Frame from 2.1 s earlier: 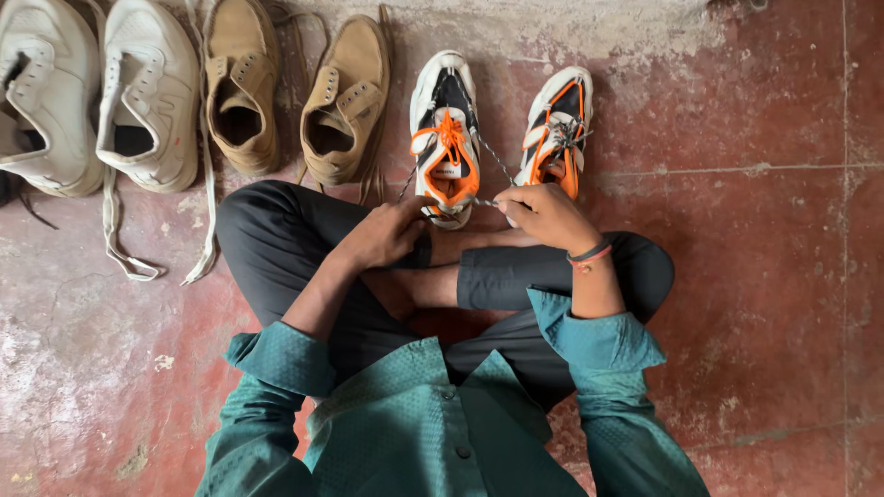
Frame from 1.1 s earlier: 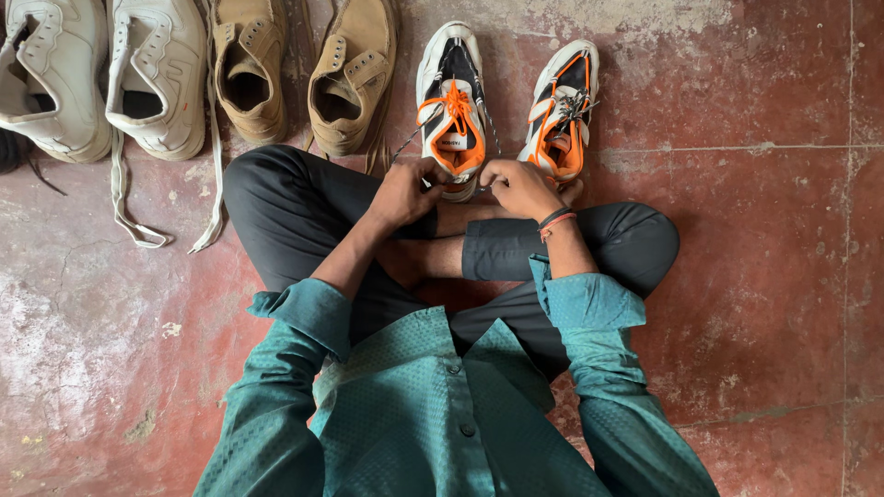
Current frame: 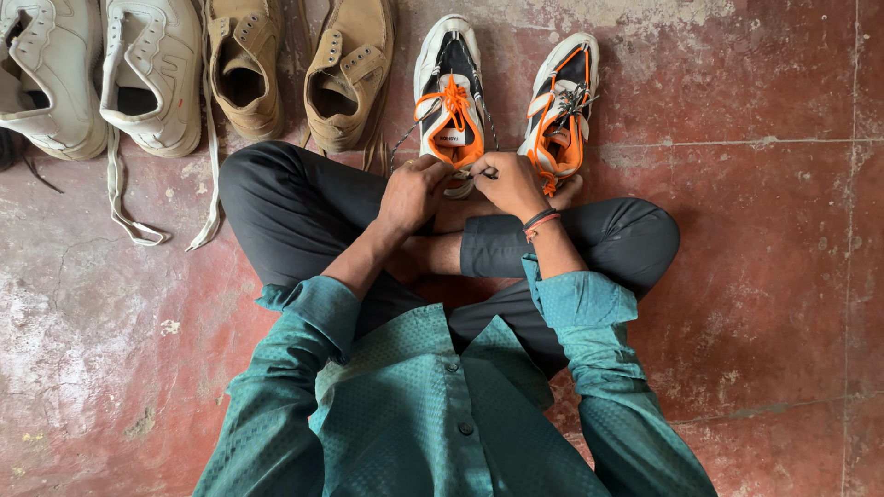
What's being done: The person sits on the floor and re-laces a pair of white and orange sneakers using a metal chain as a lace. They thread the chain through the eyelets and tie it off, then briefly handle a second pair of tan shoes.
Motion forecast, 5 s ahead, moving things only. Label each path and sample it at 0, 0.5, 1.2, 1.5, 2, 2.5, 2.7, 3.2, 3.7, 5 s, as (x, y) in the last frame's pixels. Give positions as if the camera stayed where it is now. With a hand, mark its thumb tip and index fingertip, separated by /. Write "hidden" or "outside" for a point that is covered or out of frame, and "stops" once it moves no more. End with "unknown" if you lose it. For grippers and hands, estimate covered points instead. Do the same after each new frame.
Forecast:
left hand: (447, 178)/(448, 170) (449, 175)/(448, 169) (451, 182)/(457, 159) (445, 186)/(460, 156) (444, 185)/(456, 152) (456, 183)/(446, 159) (456, 186)/(448, 173) (445, 186)/(452, 173) (444, 180)/(456, 157) (457, 180)/(455, 162)

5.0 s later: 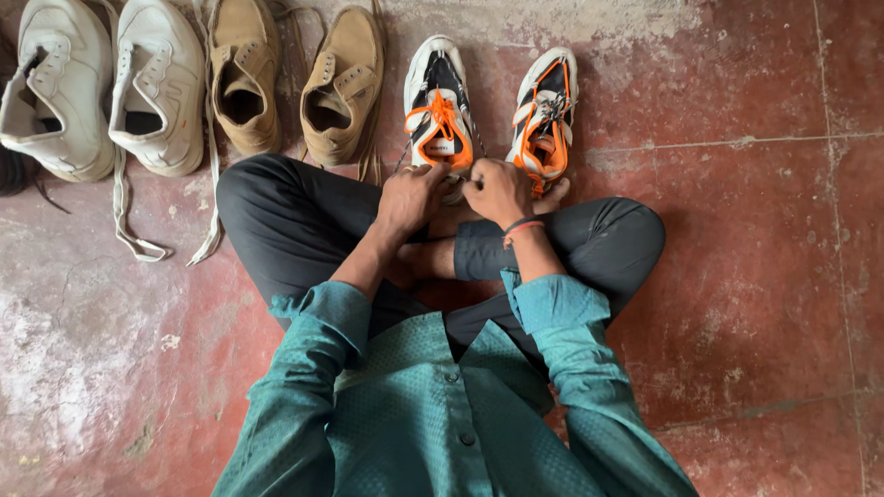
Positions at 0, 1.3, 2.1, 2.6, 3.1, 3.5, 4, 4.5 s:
white and orange sneaker: (439, 117) (439, 117) (439, 117) (439, 117) (438, 113) (438, 105) (432, 96) (434, 91)
black and white chain-like lace: (459, 177) (463, 160) (464, 171) (462, 171) (464, 177) (467, 167) (471, 148) (477, 150)
left hand: (446, 188)/(444, 171) (459, 163)/(459, 158) (447, 180)/(441, 173) (450, 186)/(445, 179) (451, 184)/(449, 173) (465, 184)/(461, 169) (469, 170)/(465, 159) (464, 163)/(461, 155)
right hand: (471, 181)/(477, 181) (474, 160)/(463, 159) (468, 180)/(469, 182) (472, 168)/(480, 168) (473, 182)/(469, 176) (474, 167)/(471, 169) (478, 155)/(476, 149) (497, 146)/(500, 139)

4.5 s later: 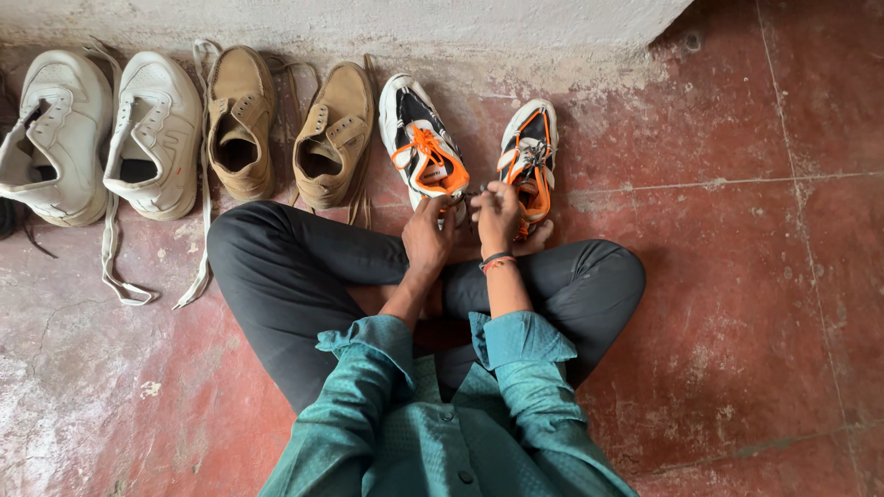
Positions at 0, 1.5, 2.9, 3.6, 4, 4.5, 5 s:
black and white chain-like lace: (464, 196) (454, 208) (450, 210) stops
right hand: (484, 192)/(485, 186) (462, 203)/(462, 200) (459, 209)/(458, 206) (456, 213)/(455, 209) (451, 211)/(453, 209) (452, 212)/(450, 210) (451, 214)/(446, 213)

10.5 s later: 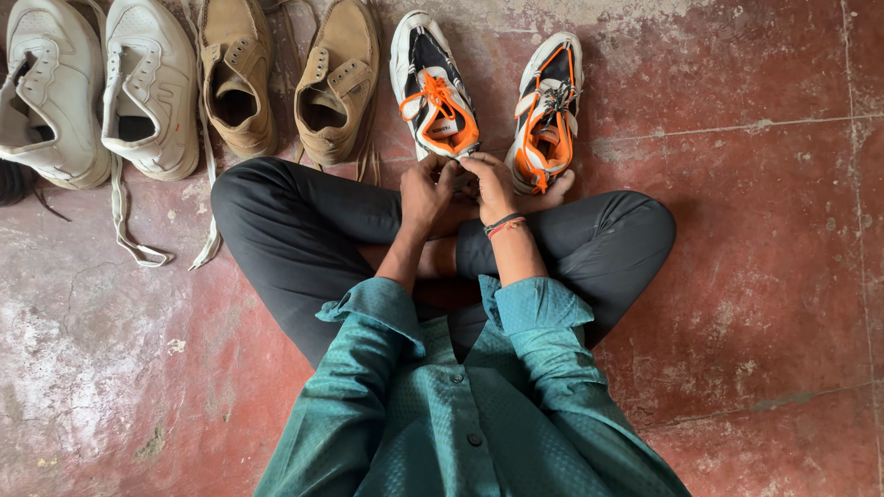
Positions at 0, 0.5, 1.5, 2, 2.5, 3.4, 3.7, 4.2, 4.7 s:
left hand: (451, 163)/(449, 165) (406, 151)/(414, 159) (441, 182)/(452, 168) (459, 184)/(457, 162) (433, 164)/(429, 162) (447, 173)/(461, 159) (447, 182)/(451, 135) (454, 167)/(458, 167) (460, 156)/(450, 166)
right hand: (466, 161)/(464, 160) (469, 159)/(467, 160) (456, 182)/(458, 165) (470, 175)/(465, 169) (474, 167)/(476, 162) (470, 163)/(467, 155) (468, 171)/(462, 169) (468, 163)/(472, 155) (467, 186)/(464, 178)

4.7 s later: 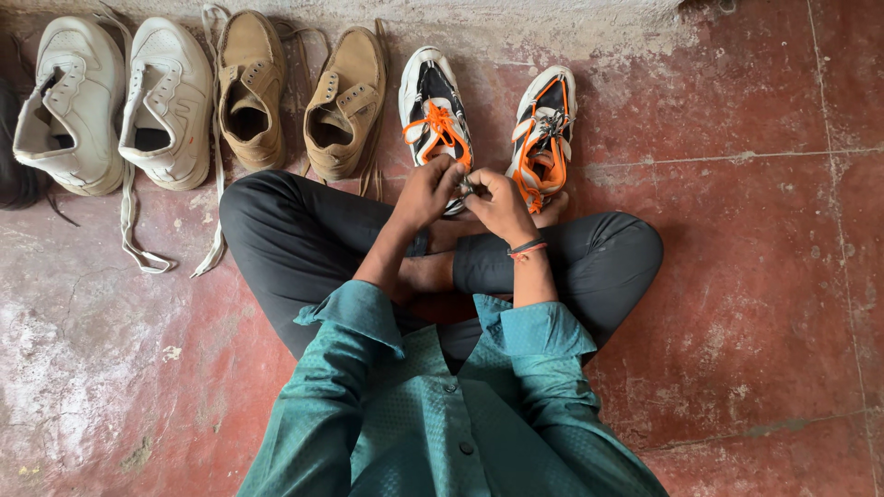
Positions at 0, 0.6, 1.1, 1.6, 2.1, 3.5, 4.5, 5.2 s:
black and white chain-like lace: (466, 185) (447, 184) (448, 189) (455, 189) (459, 174) (461, 183) (457, 171) (452, 172)
left hand: (462, 168)/(452, 178) (398, 153)/(404, 168) (438, 193)/(430, 187) (435, 192)/(430, 186) (434, 157)/(436, 172) (447, 194)/(438, 184) (450, 174)/(455, 184) (453, 182)/(448, 164)
right hand: (467, 197)/(464, 189) (498, 173)/(507, 191) (463, 187)/(469, 186) (466, 193)/(471, 195) (496, 151)/(489, 171) (471, 173)/(472, 166) (469, 175)/(467, 171) (463, 180)/(456, 173)

